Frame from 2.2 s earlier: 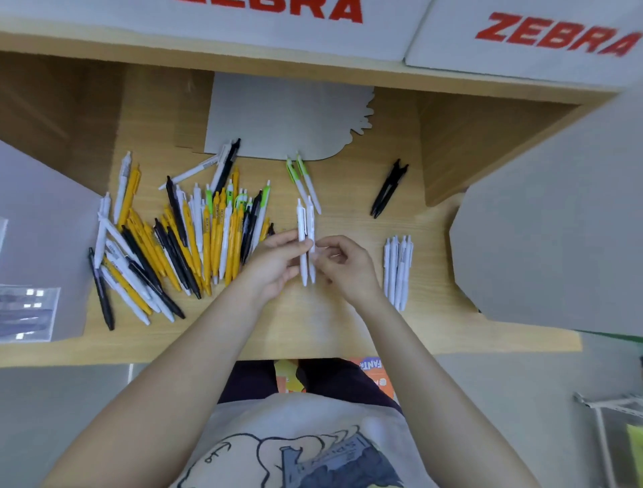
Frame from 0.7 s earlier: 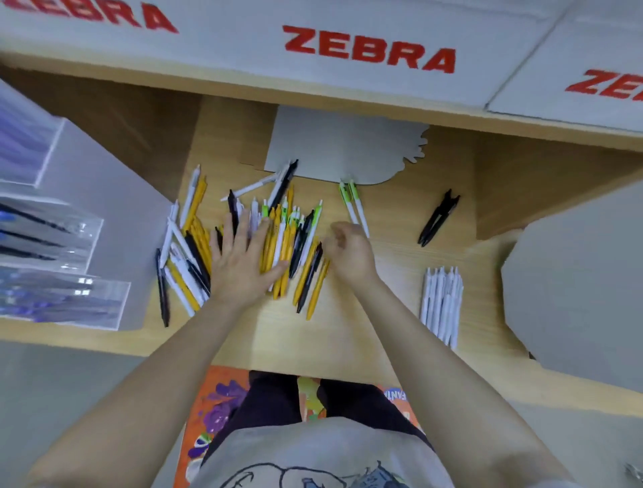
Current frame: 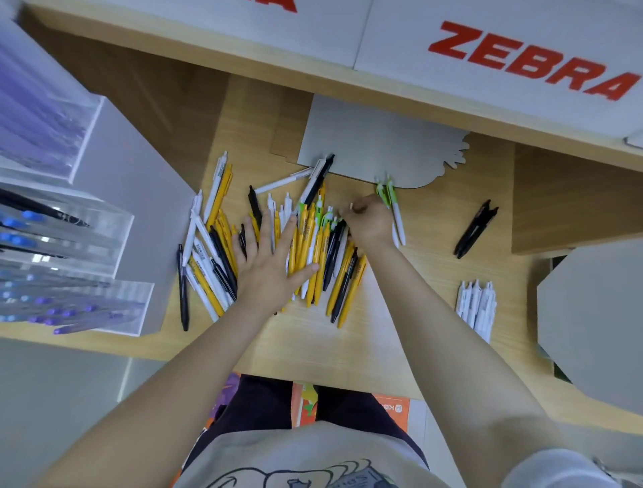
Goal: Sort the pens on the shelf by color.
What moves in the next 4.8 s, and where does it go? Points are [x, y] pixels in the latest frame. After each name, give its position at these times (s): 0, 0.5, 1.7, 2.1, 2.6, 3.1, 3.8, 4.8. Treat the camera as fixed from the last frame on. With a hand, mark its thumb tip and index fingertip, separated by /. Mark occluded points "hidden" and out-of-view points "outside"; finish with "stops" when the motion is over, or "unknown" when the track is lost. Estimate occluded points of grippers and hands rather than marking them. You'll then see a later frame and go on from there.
bunch of green and white pens: hidden hidden [300, 249] [285, 260] [276, 267] [292, 258] [290, 274] [306, 276]
left hand: [314, 259]/[291, 215] [326, 270]/[311, 219] [316, 240]/[315, 239] [296, 254]/[305, 254] [287, 258]/[295, 258] [310, 249]/[310, 254] [301, 270]/[306, 269] [322, 268]/[324, 267]
right hand: [345, 207]/[352, 209] [351, 191]/[353, 194] [364, 205]/[369, 201] [337, 213]/[340, 208] [322, 221]/[331, 217] [347, 191]/[350, 186] [331, 248]/[336, 217] [335, 223]/[341, 215]

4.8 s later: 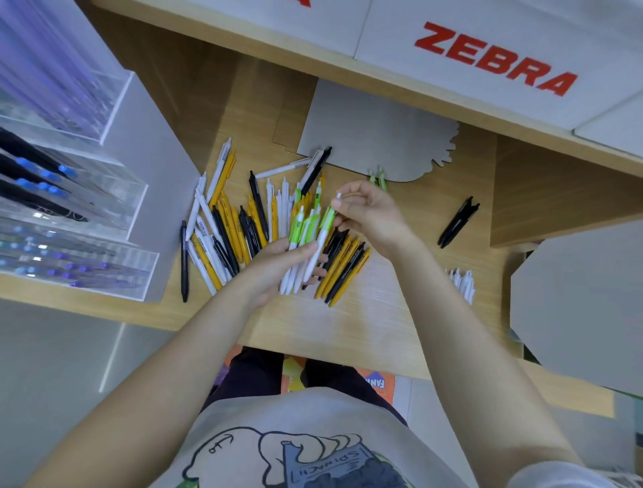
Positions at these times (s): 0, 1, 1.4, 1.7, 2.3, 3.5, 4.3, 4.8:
bunch of green and white pens: [302, 252] [285, 256] [302, 242] [284, 241] [280, 247] [278, 241] [256, 236] [373, 251]
left hand: [317, 245]/[319, 246] [302, 254]/[304, 252] [325, 240]/[324, 242] [303, 238]/[306, 244] [300, 245]/[303, 248] [302, 238]/[300, 247] [279, 239]/[284, 233] [375, 275]/[379, 273]
right hand: [331, 204]/[336, 197] [339, 204]/[348, 198] [324, 201]/[327, 197] [322, 222]/[334, 185] [314, 229]/[331, 192] [306, 190]/[305, 187] [322, 179]/[321, 185] [353, 236]/[351, 251]

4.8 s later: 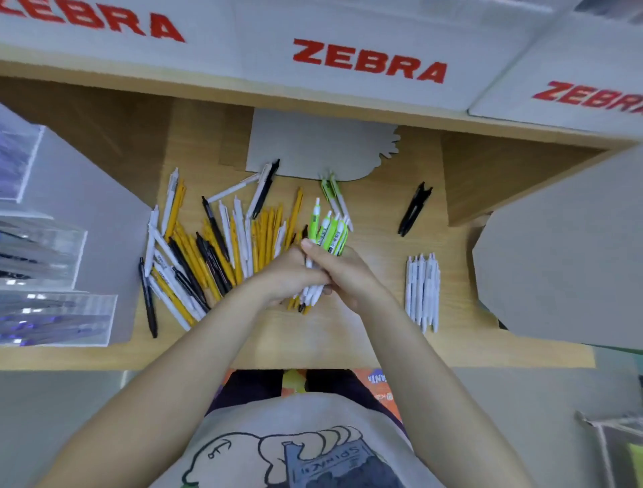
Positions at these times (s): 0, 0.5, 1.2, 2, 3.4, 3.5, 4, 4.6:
bunch of green and white pens: [321, 254] [369, 235] [351, 192] [349, 187] [349, 195] stops
bunch of yellow pens: hidden hidden [308, 276] [308, 276] [308, 276] [308, 276] [294, 272] [294, 270]
black pen: hidden hidden [314, 279] [314, 279] [314, 279] [313, 278] [293, 279] [286, 281]
left hand: [333, 276]/[335, 273] [379, 274]/[381, 266] [304, 247]/[277, 218] [305, 246]/[280, 219] [268, 280]/[274, 278] [262, 277]/[268, 275] [252, 272]/[260, 274] [248, 273]/[258, 274]
right hand: [304, 242]/[305, 257] [348, 234]/[341, 249] [351, 199]/[354, 194] [338, 200]/[343, 171] [317, 266]/[322, 276] [303, 268]/[323, 275] [270, 269]/[300, 271] [272, 273]/[289, 273]

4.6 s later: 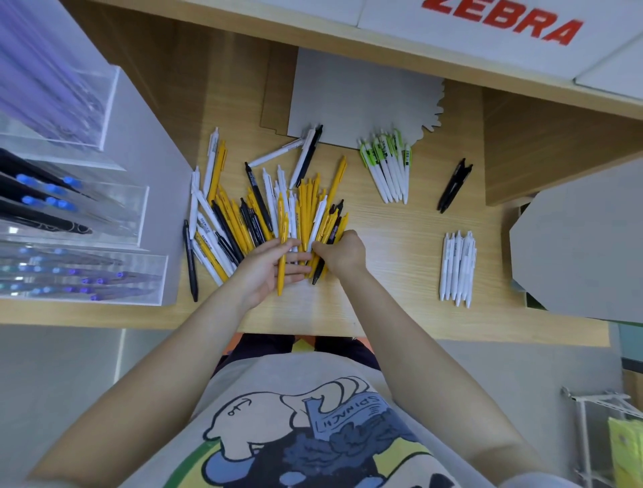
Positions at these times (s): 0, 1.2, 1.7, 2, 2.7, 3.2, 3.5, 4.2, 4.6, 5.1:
bunch of yellow pens: [327, 241] [329, 250] [351, 250] [377, 253] [399, 248] [412, 246] [425, 257] [413, 252] [414, 249] [398, 256]
black pen: [325, 252] [333, 259] [354, 256] [411, 226] [466, 205] [461, 187] stops
black pen: [332, 227] [323, 236] [362, 223] [390, 228] [410, 225] [418, 229] [444, 234] [475, 218] [468, 203] [469, 189]
left hand: [295, 241]/[303, 243] [347, 239]/[349, 235] [378, 252]/[377, 244] [405, 256]/[406, 252] [430, 244]/[430, 239] [442, 242]/[443, 237] [462, 254]/[458, 252] [439, 251]/[443, 248] [440, 248]/[442, 244] [422, 252]/[423, 250]
right hand: [315, 242]/[329, 243] [354, 248]/[352, 251] [383, 226]/[386, 231] [450, 200]/[441, 206] [474, 216]/[477, 204] [485, 208]/[488, 203] [462, 222]/[456, 231] [482, 210]/[484, 203] [481, 215]/[477, 206] [461, 208]/[472, 186]

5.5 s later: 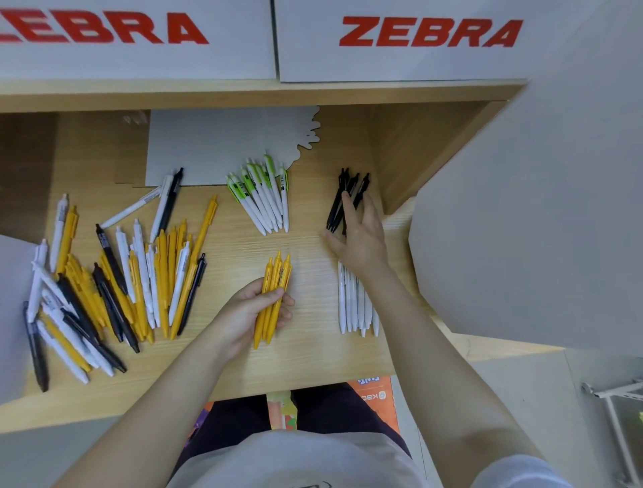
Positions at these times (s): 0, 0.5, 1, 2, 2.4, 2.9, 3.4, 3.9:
bunch of yellow pens: [272, 299] [263, 302] [260, 299] [254, 313] stops
white pen: hidden hidden [179, 283] [179, 283] [179, 283] [173, 283] [172, 287] [133, 295]
black pen: [192, 295] [192, 295] [192, 295] [192, 295] [192, 295] [185, 290] [182, 292] [144, 313]
yellow pen: hidden hidden hidden hidden hidden hidden [165, 282] [126, 282]
yellow pen: hidden hidden hidden hidden hidden hidden [179, 305] [144, 322]
left hand: [283, 292]/[290, 289] [273, 293]/[280, 289] [269, 287]/[275, 285] [242, 311]/[235, 293] [154, 293]/[136, 256] [140, 302]/[121, 263] [127, 299]/[117, 261] [152, 322]/[153, 320]
right hand: [324, 228]/[348, 192] [311, 219]/[338, 182] [271, 301]/[274, 297] [257, 310]/[265, 293] [188, 285]/[210, 273] [151, 274]/[174, 279] [155, 280]/[162, 280] [114, 309]/[138, 303]

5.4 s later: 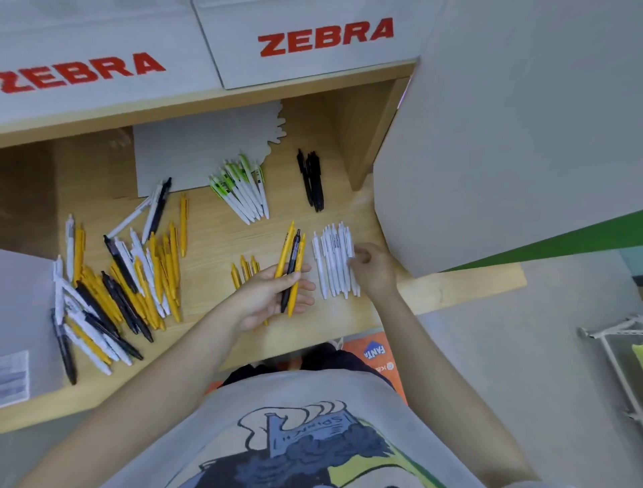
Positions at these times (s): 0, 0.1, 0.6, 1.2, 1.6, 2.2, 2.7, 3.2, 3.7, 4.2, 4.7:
black pen: [290, 271] [295, 267] [308, 247] [330, 208] [330, 194] [323, 170] stops
yellow pen: [284, 254] [290, 250] [297, 249] [271, 242] [271, 241] [266, 245] [255, 289] [264, 331] [257, 323] [251, 314] [242, 301]
yellow pen: [296, 276] [301, 272] [303, 272] [283, 256] [283, 255] [278, 256] [278, 284] [260, 289] stops
left hand: [301, 274]/[310, 271] [307, 270]/[315, 266] [311, 271]/[316, 275] [287, 254]/[295, 258] [288, 253]/[297, 257] [283, 253]/[291, 255] [234, 284]/[248, 303] [266, 312]/[243, 310] [252, 303]/[250, 303] [249, 299]/[244, 299] [232, 285]/[214, 274]
right hand: [356, 259]/[352, 251] [357, 252]/[352, 247] [314, 232]/[311, 238] [320, 209]/[318, 198] [324, 206]/[335, 193] [328, 198]/[328, 190] [272, 270]/[277, 282] [257, 284]/[262, 281] [267, 292]/[265, 290] [276, 293]/[267, 289] [263, 287]/[261, 276]

